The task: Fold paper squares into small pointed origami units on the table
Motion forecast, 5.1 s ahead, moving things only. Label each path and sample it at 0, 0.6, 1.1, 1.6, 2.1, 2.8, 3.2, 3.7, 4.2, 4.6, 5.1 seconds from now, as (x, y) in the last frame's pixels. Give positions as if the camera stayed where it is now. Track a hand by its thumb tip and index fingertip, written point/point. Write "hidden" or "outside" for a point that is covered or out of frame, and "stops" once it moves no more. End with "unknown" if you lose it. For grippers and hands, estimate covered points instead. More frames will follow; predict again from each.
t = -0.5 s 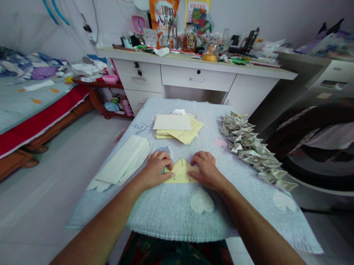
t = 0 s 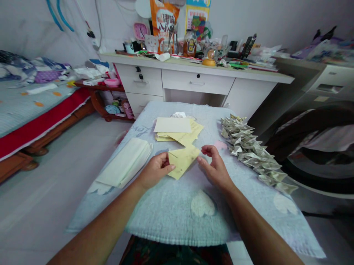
left hand: (177, 167)/(179, 160) (180, 167)/(177, 152) (171, 172)/(176, 171) (175, 172)/(176, 174) (173, 165)/(172, 169) (171, 164)/(167, 168) (169, 163)/(166, 168) (169, 164)/(167, 165) (176, 172)/(183, 169) (176, 173)/(183, 170) (169, 175)/(177, 171)
right hand: (197, 160)/(201, 151) (193, 164)/(194, 166) (197, 171)/(192, 168) (197, 171)/(195, 172) (194, 164)/(196, 167) (194, 164)/(197, 167) (194, 163)/(197, 167) (194, 163)/(198, 167) (197, 162)/(199, 163) (200, 168)/(190, 164) (182, 180)/(178, 169)

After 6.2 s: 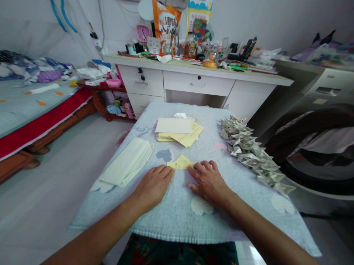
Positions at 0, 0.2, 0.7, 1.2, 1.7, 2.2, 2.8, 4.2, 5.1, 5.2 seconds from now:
folded yellow paper: (181, 163) (183, 164) (183, 163) (184, 162) (184, 154) (179, 154) (187, 162) (189, 167) (190, 172) (188, 171)
left hand: (170, 180)/(175, 175) (169, 181)/(175, 175) (175, 174)/(177, 170) (180, 168)/(185, 164) (182, 164)/(178, 159) (184, 161)/(176, 153) (185, 168)/(184, 160) (181, 154)/(186, 158) (185, 160)/(186, 165) (184, 159)/(185, 164)
right hand: (188, 185)/(188, 170) (198, 184)/(196, 170) (195, 171)/(194, 165) (189, 168)/(187, 166) (193, 160)/(190, 162) (187, 165)/(186, 166) (188, 163)/(189, 164) (188, 167)/(183, 162) (186, 169)/(186, 163) (189, 167)/(188, 162)

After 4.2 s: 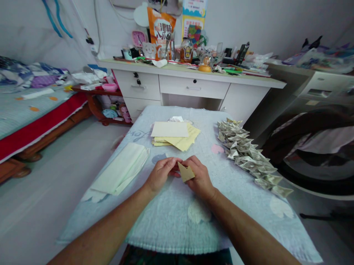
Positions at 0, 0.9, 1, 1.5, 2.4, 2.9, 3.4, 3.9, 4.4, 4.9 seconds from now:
folded yellow paper: (185, 172) (186, 178) (185, 176) (182, 173) (181, 177) (183, 170) (182, 166) (181, 167) (183, 171) (184, 174)
left hand: (176, 159)/(182, 162) (181, 166)/(182, 170) (180, 165)/(181, 169) (177, 162)/(179, 166) (179, 164)/(177, 171) (183, 170)/(183, 163) (182, 169)/(181, 161) (182, 168)/(179, 168) (179, 167)/(176, 170) (181, 170)/(179, 168)
right hand: (184, 172)/(179, 167) (182, 174)/(182, 169) (185, 172)/(183, 167) (191, 166)/(187, 165) (182, 169)/(184, 173) (184, 163)/(187, 170) (184, 167)/(186, 168) (182, 167)/(184, 170) (181, 170)/(182, 170) (185, 166)/(186, 168)

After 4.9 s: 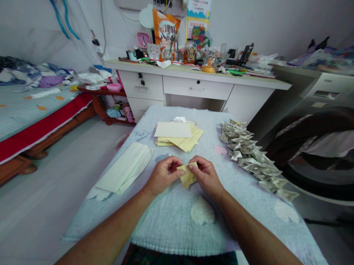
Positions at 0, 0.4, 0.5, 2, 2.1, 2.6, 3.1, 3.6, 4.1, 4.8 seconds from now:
folded yellow paper: (188, 174) (188, 176) (188, 176) (184, 162) (183, 163) (183, 163) (183, 165) (187, 165) (187, 164) (186, 170)
left hand: (185, 171)/(182, 168) (183, 169)/(181, 171) (183, 168)/(181, 171) (182, 169)/(183, 166) (183, 169)/(183, 165) (184, 169)/(181, 164) (185, 172)/(182, 166) (183, 171)/(187, 164) (180, 170)/(185, 161) (182, 169)/(185, 166)
right hand: (189, 166)/(190, 168) (188, 168)/(188, 170) (187, 168)/(188, 170) (190, 172)/(186, 170) (190, 172)/(186, 171) (188, 173)/(184, 174) (188, 173)/(182, 174) (186, 171)/(187, 157) (189, 167)/(192, 154) (192, 165)/(189, 162)

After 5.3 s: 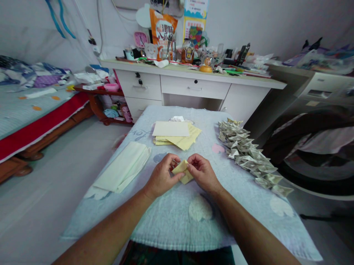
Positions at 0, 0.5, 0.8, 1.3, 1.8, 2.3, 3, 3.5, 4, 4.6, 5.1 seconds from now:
folded yellow paper: (184, 172) (185, 173) (185, 173) (186, 174) (185, 177) (186, 178) (185, 179) (185, 180) (184, 179) (186, 174) (185, 170)
left hand: (182, 174)/(180, 164) (180, 172)/(182, 169) (178, 170)/(180, 171) (180, 172)/(181, 175) (180, 171)/(180, 173) (181, 173)/(181, 175) (185, 169)/(183, 175) (185, 169)/(184, 175) (184, 171)/(182, 173) (183, 170)/(183, 174) (181, 169)/(179, 170)
right hand: (185, 165)/(188, 166) (184, 167)/(186, 168) (183, 168)/(185, 169) (183, 168)/(185, 168) (183, 166)/(185, 169) (184, 168)/(186, 170) (185, 168)/(186, 172) (183, 173)/(187, 171) (185, 170)/(188, 172) (187, 166)/(189, 169) (189, 165)/(190, 167)

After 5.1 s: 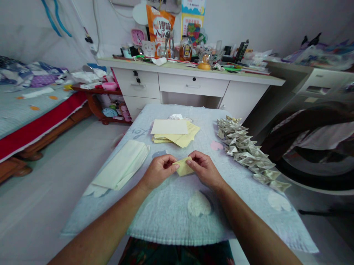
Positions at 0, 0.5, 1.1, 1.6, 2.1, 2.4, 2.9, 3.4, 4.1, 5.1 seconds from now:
left hand: (179, 166)/(177, 167) (179, 166)/(176, 169) (179, 166)/(177, 169) (179, 163)/(176, 162) (179, 170)/(182, 166) (180, 175)/(183, 167) (180, 176)/(184, 167) (175, 172)/(184, 166) (178, 175)/(177, 166) (171, 169)/(180, 164)
right hand: (188, 161)/(189, 163) (186, 162)/(187, 165) (187, 161)/(189, 165) (185, 164)/(187, 162) (187, 167)/(189, 164) (184, 169)/(192, 160) (192, 165)/(196, 158) (180, 183)/(189, 168) (184, 175)/(188, 166) (192, 168)/(188, 169)

